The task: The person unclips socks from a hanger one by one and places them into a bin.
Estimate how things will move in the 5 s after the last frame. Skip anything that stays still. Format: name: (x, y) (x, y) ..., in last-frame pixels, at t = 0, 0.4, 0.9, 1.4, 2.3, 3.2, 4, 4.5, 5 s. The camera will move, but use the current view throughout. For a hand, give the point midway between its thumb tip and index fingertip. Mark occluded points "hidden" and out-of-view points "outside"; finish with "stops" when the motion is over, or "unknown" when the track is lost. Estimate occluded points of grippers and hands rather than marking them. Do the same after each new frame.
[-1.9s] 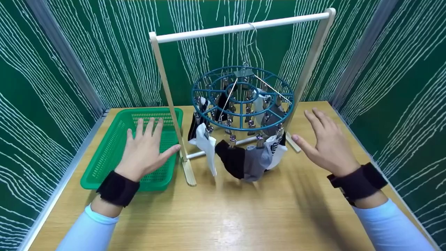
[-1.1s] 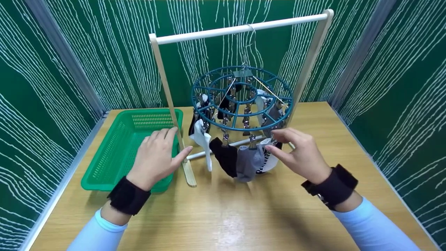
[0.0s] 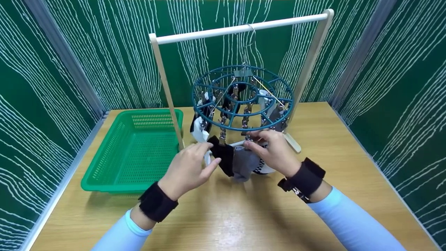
grey ankle sock: (243, 165) (243, 165) (243, 165) (247, 168) (240, 177) (240, 178) (220, 192) (192, 180) (162, 163)
left hand: (225, 151) (238, 162) (245, 166) (253, 169) (252, 179) (249, 183) (235, 187) (208, 176) (177, 157)

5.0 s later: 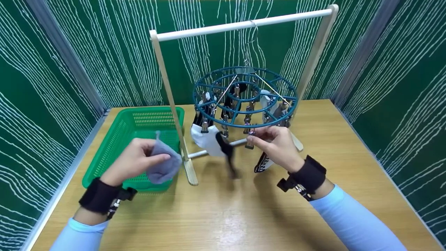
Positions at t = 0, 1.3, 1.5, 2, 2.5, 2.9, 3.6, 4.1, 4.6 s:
grey ankle sock: hidden (139, 138) (139, 140) (161, 151) (162, 151) (155, 160) stops
left hand: (178, 156) (145, 131) (146, 135) (160, 145) (164, 160) (165, 151) (153, 106) (170, 100) (215, 113)

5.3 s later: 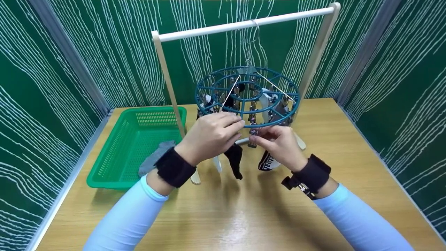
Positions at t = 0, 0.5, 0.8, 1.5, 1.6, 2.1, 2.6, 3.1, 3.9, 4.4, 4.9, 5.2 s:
left hand: (252, 127) (250, 121) (248, 120) (241, 118) (240, 119) (234, 117) (231, 115) (231, 117) (229, 116) stops
right hand: (260, 135) (258, 137) (259, 138) (294, 115) (298, 112) (299, 105) (295, 110) (290, 117) (264, 139) (254, 136) (251, 139) (251, 139)

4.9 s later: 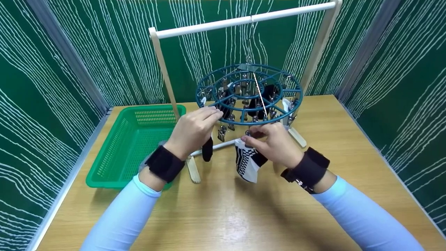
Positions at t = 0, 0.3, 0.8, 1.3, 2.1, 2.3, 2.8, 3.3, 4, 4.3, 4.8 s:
black and white checkered sock: (249, 161) (249, 161) (249, 161) (249, 161) (249, 163) (249, 164) (245, 165) (244, 168) (234, 178) (226, 177) (188, 161)
left hand: (228, 114) (227, 115) (236, 142) (243, 158) (256, 167) (255, 169) (252, 168) (250, 172) (243, 178) (234, 178) (197, 159)
right hand: (252, 136) (252, 137) (254, 136) (254, 136) (253, 135) (254, 133) (258, 130) stops

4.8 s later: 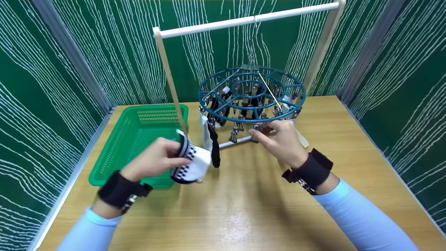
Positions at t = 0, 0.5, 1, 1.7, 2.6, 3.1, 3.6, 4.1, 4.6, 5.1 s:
black and white checkered sock: (191, 162) (159, 139) (161, 141) (160, 151) (158, 145) stops
left hand: (199, 159) (169, 137) (172, 138) (167, 144) (162, 126) (167, 106) (204, 108) (241, 117) (248, 117) (242, 116)

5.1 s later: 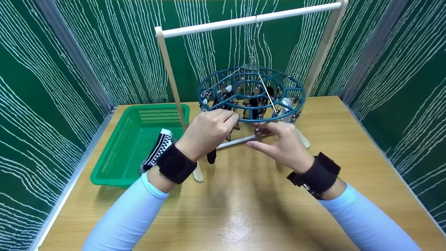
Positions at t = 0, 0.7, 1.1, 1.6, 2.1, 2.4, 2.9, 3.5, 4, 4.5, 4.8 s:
left hand: (244, 116) (239, 115) (239, 115) (227, 111) (235, 112) (252, 117) (255, 115) (243, 113) (241, 113) stops
right hand: (260, 136) (303, 103) (304, 100) (300, 106) (291, 111) (282, 114) (270, 117) (269, 125) (259, 133) stops

